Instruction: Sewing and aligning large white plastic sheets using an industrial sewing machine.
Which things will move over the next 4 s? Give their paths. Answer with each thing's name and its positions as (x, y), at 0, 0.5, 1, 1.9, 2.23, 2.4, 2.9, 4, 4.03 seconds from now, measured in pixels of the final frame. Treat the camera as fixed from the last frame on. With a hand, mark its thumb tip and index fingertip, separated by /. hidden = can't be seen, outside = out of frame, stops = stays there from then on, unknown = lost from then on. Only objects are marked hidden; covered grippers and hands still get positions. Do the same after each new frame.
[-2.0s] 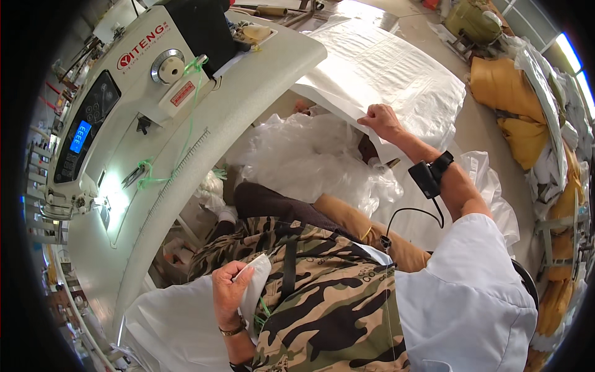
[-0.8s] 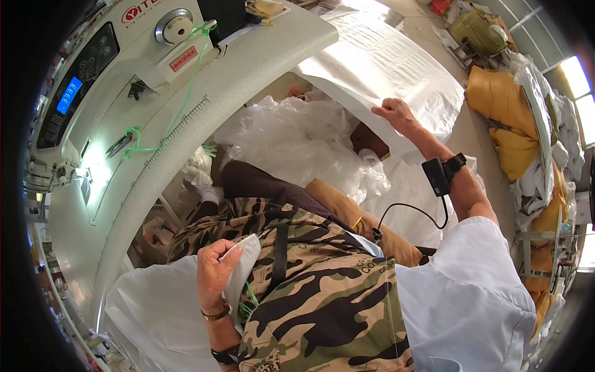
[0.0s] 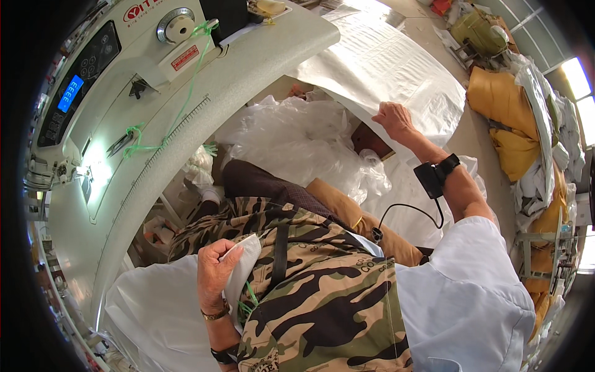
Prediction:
white woven plastic sheet: (386, 71) (385, 72) (384, 70) (383, 73) (383, 77) (377, 83) (363, 96) (367, 85) (376, 85)
right hand: (374, 116)/(382, 116) (372, 115)/(379, 116) (371, 117)/(375, 116) (369, 120)/(372, 124) (377, 112)/(381, 113) (395, 77)/(398, 79) (388, 80)/(383, 78) (411, 55)/(409, 52) (430, 43)/(428, 41)

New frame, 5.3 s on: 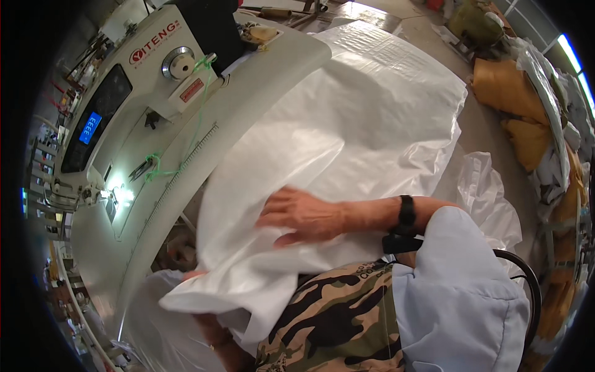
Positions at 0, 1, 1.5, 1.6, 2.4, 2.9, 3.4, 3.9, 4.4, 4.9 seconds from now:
white woven plastic sheet: (297, 177) (157, 268) (165, 253) (166, 264) (169, 305) (176, 265) (182, 266) (172, 304) (176, 313) (180, 316)
white plastic bag with clear liner: (172, 330) (228, 361) (220, 344) (233, 351) (135, 351) (153, 326) (156, 327) (148, 345) (147, 348) (153, 350)
left hand: (213, 287)/(204, 267) (113, 297)/(120, 312) (126, 279)/(129, 287) (127, 280)/(128, 287) (156, 265)/(146, 261) (141, 222)/(138, 218) (147, 228)/(145, 226) (144, 257)/(137, 252) (143, 265)/(137, 263) (136, 263)/(137, 266)
right hand: (278, 249)/(261, 231) (199, 259)/(196, 276) (187, 261)/(164, 259) (172, 262)/(148, 255) (151, 269)/(135, 254) (154, 207)/(145, 192) (156, 204)/(150, 196) (150, 246)/(133, 246) (146, 252)/(142, 251) (154, 265)/(141, 255)

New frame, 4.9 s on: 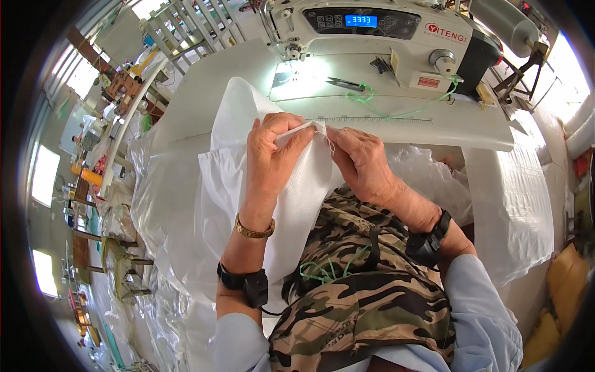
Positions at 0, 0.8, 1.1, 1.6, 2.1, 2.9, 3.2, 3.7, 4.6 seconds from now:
white woven plastic sheet: (293, 200) (307, 180) (288, 210) (273, 221) (286, 214) (316, 187) (276, 184) (295, 194) (330, 187)
white plastic bag with clear liner: (221, 195) (202, 207) (202, 207) (211, 229) (227, 210) (225, 248) (260, 244) (225, 270) (255, 238)
left hand: (314, 131)/(306, 133) (279, 146)/(258, 137) (313, 150)/(286, 112) (336, 214)/(319, 172) (294, 215)/(295, 213) (207, 155)/(209, 143) (209, 99)/(208, 99) (185, 125)/(185, 115) (289, 159)/(276, 152)
right hand: (326, 148)/(326, 131) (400, 142)/(399, 146) (355, 221)/(368, 211) (312, 289)/(300, 281) (310, 301)/(310, 291) (450, 166)/(444, 166) (357, 250)/(356, 241) (445, 165)/(439, 164) (411, 129)/(418, 127)

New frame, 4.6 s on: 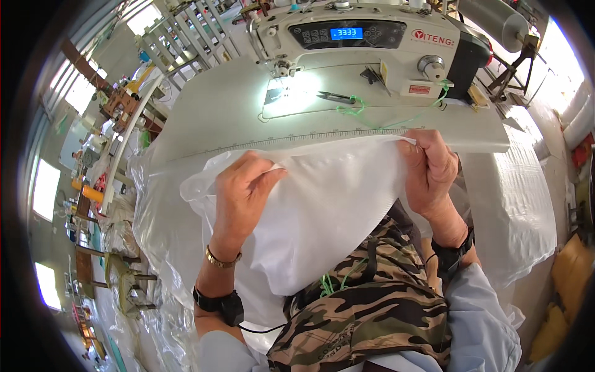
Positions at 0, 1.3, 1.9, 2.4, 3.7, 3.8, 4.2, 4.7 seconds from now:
white woven plastic sheet: (321, 205) (277, 205) (273, 186) (263, 182) (291, 173) (273, 176) (295, 169) (304, 175)
white plastic bag with clear liner: (251, 256) (272, 272) (272, 275) (264, 275) (292, 256) (272, 261) (313, 254) (301, 247)
left hand: (281, 178)/(268, 171) (212, 111)/(212, 107) (199, 73)/(197, 81) (217, 71)/(213, 70) (151, 95)/(165, 99) (152, 105)/(168, 108) (183, 109)/(190, 118) (199, 123)/(206, 145)
right hand: (398, 142)/(405, 140) (299, 181)/(295, 158) (296, 205)/(286, 202) (256, 233)/(241, 233) (344, 226)/(349, 195) (340, 216)/(348, 175) (320, 205)/(337, 192) (324, 174)/(329, 158)

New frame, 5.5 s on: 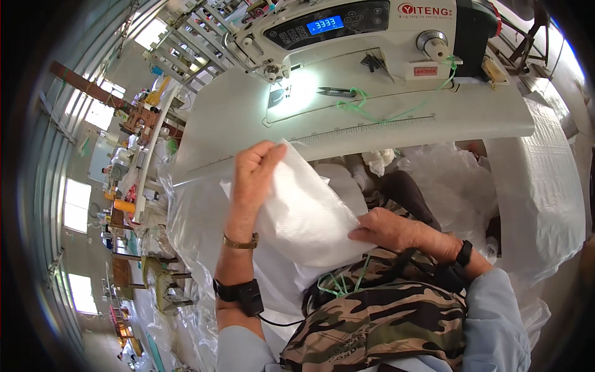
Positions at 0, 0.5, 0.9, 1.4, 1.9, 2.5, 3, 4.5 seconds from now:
white woven plastic sheet: (302, 209) (323, 213) (314, 214) (315, 210) (312, 204) (313, 191) (315, 179) (303, 178)
white plastic bag with clear liner: (274, 265) (278, 264) (246, 209) (241, 205) (239, 198) (234, 196) (234, 182) (231, 175)
left hand: (282, 147)/(272, 166) (304, 148)/(287, 165) (310, 137)/(294, 156) (317, 132)/(303, 149) (302, 119)/(294, 130) (286, 105)/(288, 117) (294, 91)/(291, 99) (297, 123)/(291, 106)
right hand: (352, 238)/(352, 228) (308, 175)/(327, 198) (326, 176)/(326, 137) (334, 173)/(332, 131) (308, 137)/(314, 137) (300, 123)/(295, 102) (307, 108)/(304, 94) (301, 112)/(301, 106)

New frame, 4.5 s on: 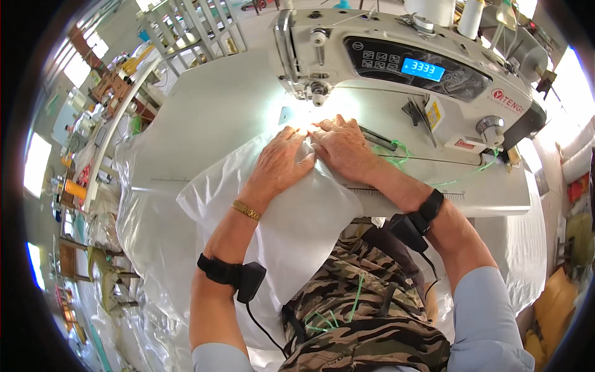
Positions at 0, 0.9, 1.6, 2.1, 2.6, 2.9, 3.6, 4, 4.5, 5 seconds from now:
white woven plastic sheet: (297, 219) (294, 214) (295, 221) (290, 216) (290, 229) (284, 222) (242, 244) (268, 253) (252, 250) (246, 250)
white plastic bag with clear liner: (209, 200) (214, 187) (217, 190) (212, 186) (214, 207) (212, 230) (162, 233) (196, 256) (181, 233) (181, 202)
left hand: (311, 157)/(305, 133) (310, 141)/(300, 123) (298, 155)/(300, 140) (299, 143)/(299, 127) (304, 182)/(294, 160) (284, 292)/(260, 277) (162, 326)/(157, 321) (290, 314)/(278, 303) (198, 285)/(203, 287) (166, 263)/(172, 267)
right hand: (318, 144)/(316, 135) (317, 119)/(323, 115) (314, 102)/(325, 92) (314, 104)/(322, 95) (344, 127)/(348, 117) (344, 243)/(340, 243) (268, 349)/(252, 348) (295, 334)/(281, 329) (295, 236)/(296, 210) (245, 255)/(236, 249)

